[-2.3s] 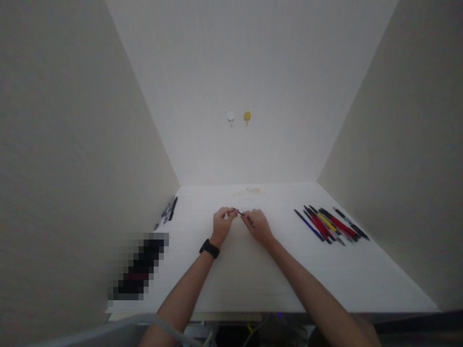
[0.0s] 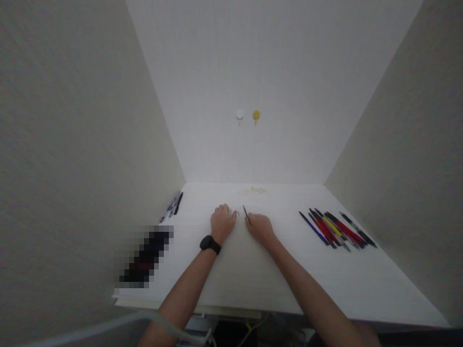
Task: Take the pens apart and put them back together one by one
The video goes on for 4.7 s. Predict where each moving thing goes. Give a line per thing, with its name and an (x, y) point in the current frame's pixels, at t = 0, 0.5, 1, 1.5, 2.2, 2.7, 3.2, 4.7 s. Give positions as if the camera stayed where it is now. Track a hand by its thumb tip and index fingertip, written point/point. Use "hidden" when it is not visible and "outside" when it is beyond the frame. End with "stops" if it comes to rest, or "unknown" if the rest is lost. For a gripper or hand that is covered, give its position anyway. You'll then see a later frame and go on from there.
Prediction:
clear pen barrel: (250, 223) (250, 224) (250, 223) (264, 211) (256, 216) stops
black pen clicker button: hidden hidden hidden hidden hidden (246, 221) (247, 217) (240, 209)
left hand: (235, 212)/(229, 212) (239, 214)/(238, 211) (239, 214)/(238, 210) (231, 213)/(230, 209) (246, 217)/(246, 207) (250, 223)/(249, 220) (248, 221)/(248, 218) (242, 212)/(242, 210)
right hand: (248, 217)/(250, 220) (248, 219)/(250, 222) (247, 220)/(249, 223) (264, 207)/(262, 204) (255, 216)/(256, 213) (255, 215)/(252, 214) (258, 211)/(255, 211) (252, 210)/(251, 209)

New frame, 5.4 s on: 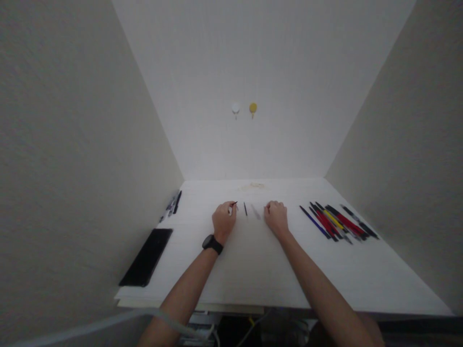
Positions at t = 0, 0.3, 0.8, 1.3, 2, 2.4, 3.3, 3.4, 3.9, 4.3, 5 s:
black pen clicker button: (235, 203) (235, 202) (240, 207) (249, 206) (271, 207) stops
left hand: (235, 205)/(235, 204) (235, 205)/(234, 202) (237, 207)/(240, 206) (241, 208)/(242, 205) (225, 201)/(226, 200) (221, 199)/(223, 199) (214, 202)/(210, 212) (214, 203)/(210, 212) (213, 202)/(208, 211) (212, 201)/(207, 211) (218, 201)/(212, 211)
right hand: (268, 207)/(268, 209) (266, 208)/(267, 209) (251, 209)/(250, 210) (255, 209)/(248, 205) (273, 207)/(274, 208) (272, 207)/(273, 209) (280, 205)/(282, 211) stops

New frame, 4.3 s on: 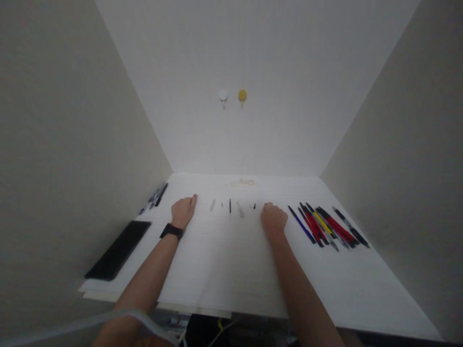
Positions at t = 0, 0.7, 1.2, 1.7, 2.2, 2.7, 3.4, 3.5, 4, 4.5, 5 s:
black pen clicker button: (255, 206) (255, 206) (255, 206) (256, 206) (259, 205) (262, 200) (263, 201) (263, 200) (268, 198) (261, 196) (242, 202)
small white pen click cam: (250, 206) (250, 206) (250, 206) (250, 206) (250, 206) (250, 206) (250, 206) (250, 206) (244, 201) (237, 196) (228, 201)
left hand: (196, 196)/(192, 205) (201, 197)/(197, 206) (202, 198)/(197, 206) (202, 198)/(198, 206) (203, 199)/(199, 206) (201, 197)/(198, 206) (199, 196)/(197, 204) (208, 196)/(206, 200) (256, 202)/(247, 200) (233, 200)/(237, 200) (227, 203)/(228, 202)
right hand: (268, 205)/(268, 211) (267, 204)/(267, 210) (260, 201)/(262, 204) (255, 204)/(260, 207) (258, 205)/(261, 206) (264, 201)/(264, 202) (266, 201)/(265, 198) (267, 201)/(266, 199) (272, 201)/(270, 199) (266, 198)/(262, 198) (245, 204)/(244, 202)

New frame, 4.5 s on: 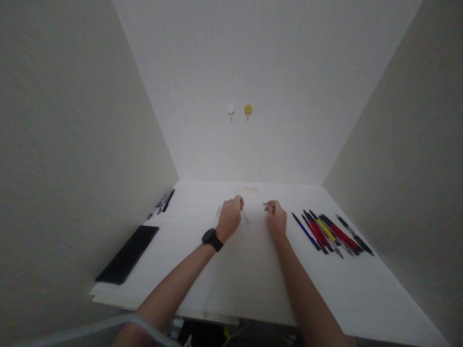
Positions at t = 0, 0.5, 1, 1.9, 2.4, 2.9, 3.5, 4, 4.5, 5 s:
black pen clicker button: (265, 203) (248, 209) (243, 212) (242, 212) (242, 211) (242, 214) (243, 213) (230, 199) (225, 198) (226, 201)
small white pen click cam: (243, 202) (235, 207) (237, 209) (238, 211) (239, 212) (240, 213) hidden hidden hidden hidden
left hand: (239, 206)/(243, 207) (233, 209)/(235, 209) (234, 210)/(234, 211) (235, 210)/(236, 211) (235, 211)/(237, 212) (237, 213)/(239, 214) (241, 215)/(241, 213) (230, 205)/(230, 199) stops
right hand: (270, 205)/(266, 204) (251, 211)/(250, 209) (247, 213)/(246, 211) (245, 214)/(244, 212) (245, 213)/(243, 212) (244, 214)/(242, 214) (243, 214)/(244, 216) (251, 213)/(251, 214) (249, 216)/(249, 216) (246, 213)/(245, 213)

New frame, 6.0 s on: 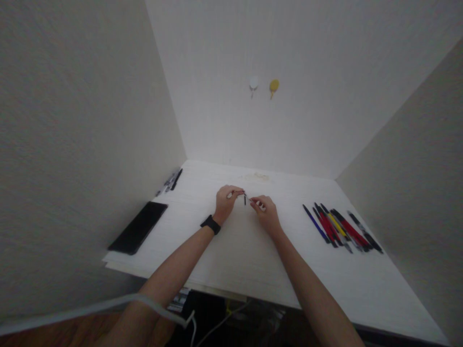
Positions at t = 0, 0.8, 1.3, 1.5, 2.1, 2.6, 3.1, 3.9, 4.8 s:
black ink refill: (245, 199) (245, 199) (245, 199) (245, 197) (251, 199) (227, 183) (229, 184) (234, 192) (244, 195)
clear pen barrel: (252, 201) (258, 195) (259, 193) (261, 193) (279, 189) (261, 194) (253, 196) (252, 199) (254, 202)
black pen clicker button: (243, 193) (254, 205) (257, 204) (259, 203) (274, 197) hidden hidden hidden hidden
left hand: (242, 191)/(243, 193) (224, 183)/(227, 182) (226, 185)/(228, 183) (249, 198)/(247, 194) (245, 199)/(249, 198) (234, 186)/(233, 187) (237, 187)/(236, 188) (234, 187)/(246, 182) (239, 187)/(242, 188)
right hand: (252, 202)/(250, 201) (257, 198)/(255, 198) (258, 198)/(258, 197) (260, 197)/(259, 196) (278, 191)/(277, 190) (264, 196)/(261, 194) (257, 199)/(253, 197) (254, 200)/(250, 199) (253, 201)/(251, 200)

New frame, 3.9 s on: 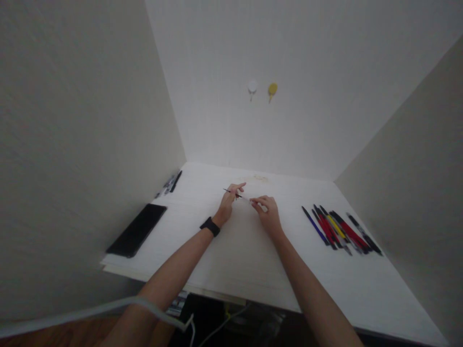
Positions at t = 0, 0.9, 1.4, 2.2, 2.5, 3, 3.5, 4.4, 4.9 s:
black ink refill: (234, 194) (244, 197) (244, 200) (244, 203) (250, 196) (258, 190) (257, 190) (249, 196) (248, 197)
clear pen barrel: (251, 200) (253, 203) (253, 208) (249, 213) (249, 206) (256, 200) (256, 200) (260, 201) (260, 202)
black pen clicker button: hidden hidden hidden (252, 221) (248, 214) (254, 209) (256, 209) hidden hidden
left hand: (234, 189)/(245, 184) (238, 188)/(241, 190) (240, 190)/(242, 194) (242, 192)/(245, 198) (231, 186)/(237, 185) (237, 199)/(233, 196) (237, 196)/(236, 196) (233, 189)/(236, 191) (234, 189)/(236, 191)
right hand: (253, 202)/(249, 201) (252, 203)/(250, 202) (250, 206)/(249, 205) (247, 212)/(245, 209) (248, 207)/(247, 206) (255, 202)/(255, 200) (255, 202)/(255, 200) (260, 201)/(256, 200) (260, 201)/(256, 200)

